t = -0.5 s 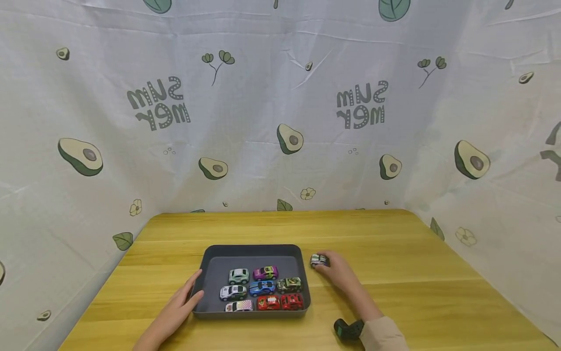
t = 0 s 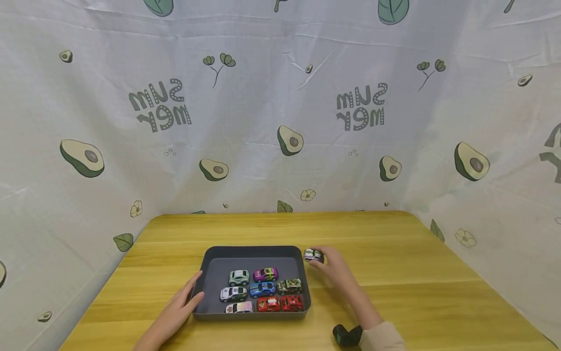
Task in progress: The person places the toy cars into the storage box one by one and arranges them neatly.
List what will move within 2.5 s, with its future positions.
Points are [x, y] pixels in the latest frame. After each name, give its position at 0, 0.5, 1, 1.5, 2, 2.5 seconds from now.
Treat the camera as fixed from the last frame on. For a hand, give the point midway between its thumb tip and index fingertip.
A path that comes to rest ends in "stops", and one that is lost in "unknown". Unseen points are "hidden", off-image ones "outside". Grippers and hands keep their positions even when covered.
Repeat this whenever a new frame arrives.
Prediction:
white and green toy car: [314, 255] [299, 260] [292, 266] [290, 268] stops
right hand: [321, 257] [307, 263] [299, 269] stops

